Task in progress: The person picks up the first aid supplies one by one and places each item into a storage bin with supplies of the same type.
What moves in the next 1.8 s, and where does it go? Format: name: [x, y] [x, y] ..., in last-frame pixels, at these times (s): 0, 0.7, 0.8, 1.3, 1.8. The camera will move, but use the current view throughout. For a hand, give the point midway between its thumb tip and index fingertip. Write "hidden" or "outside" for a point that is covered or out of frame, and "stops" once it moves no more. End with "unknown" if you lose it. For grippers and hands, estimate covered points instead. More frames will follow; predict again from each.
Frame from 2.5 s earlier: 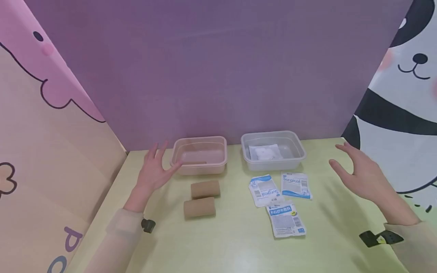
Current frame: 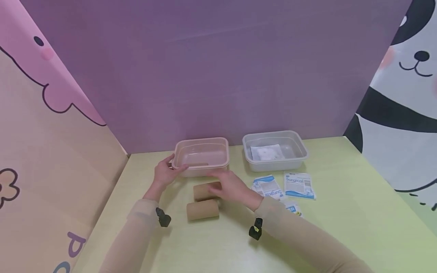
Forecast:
tan bandage roll: [208, 191] [208, 191] [208, 191] [209, 180] [214, 166]
right hand: [215, 180] [218, 186] [218, 186] [221, 176] [226, 163]

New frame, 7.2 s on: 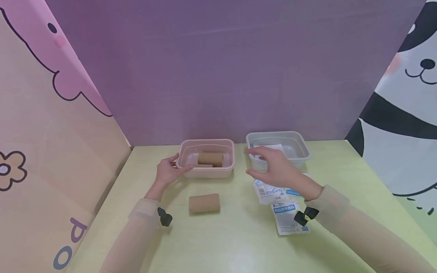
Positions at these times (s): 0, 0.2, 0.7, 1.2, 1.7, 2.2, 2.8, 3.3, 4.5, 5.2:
right hand: [253, 161] [249, 164] [242, 170] [237, 176] [233, 178] [229, 182] [226, 185] [223, 187] [215, 199] [213, 202]

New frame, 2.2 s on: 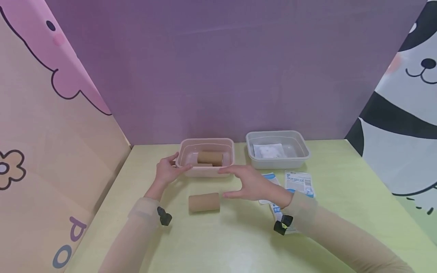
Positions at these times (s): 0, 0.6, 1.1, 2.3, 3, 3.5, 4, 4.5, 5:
tan bandage roll: [204, 202] [204, 202] [204, 202] [204, 202] [204, 203] [205, 203] [212, 191] [217, 183] [216, 165]
right hand: [229, 181] [226, 185] [223, 186] [214, 199] [213, 201] [214, 199] [222, 189] [227, 182] [226, 165]

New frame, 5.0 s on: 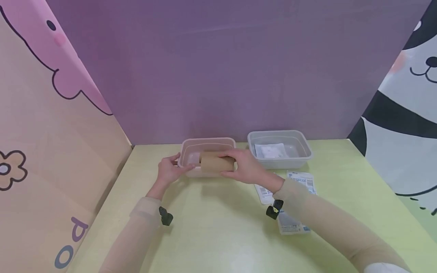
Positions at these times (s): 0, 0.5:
tan bandage roll: [217, 165] [211, 158]
right hand: [227, 165] [221, 157]

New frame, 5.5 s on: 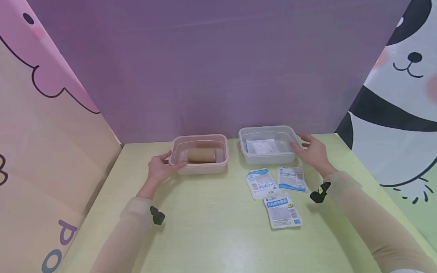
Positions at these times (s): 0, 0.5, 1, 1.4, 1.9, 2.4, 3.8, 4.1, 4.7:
left hand: [188, 156] [188, 156] [188, 152] [193, 149] [204, 149] [233, 155] [269, 180] stops

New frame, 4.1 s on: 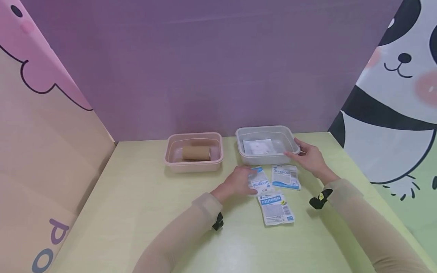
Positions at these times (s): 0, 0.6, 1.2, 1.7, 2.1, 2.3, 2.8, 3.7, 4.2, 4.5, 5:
white and blue surgical dressing packet: [258, 181] [258, 180] [257, 172] [260, 158] [259, 147] [259, 143] [263, 138] [262, 139] [260, 145] stops
left hand: [264, 179] [263, 180] [261, 173] [262, 162] [261, 152] [261, 147] [266, 142] [265, 141] [268, 142] [272, 140] [285, 158]

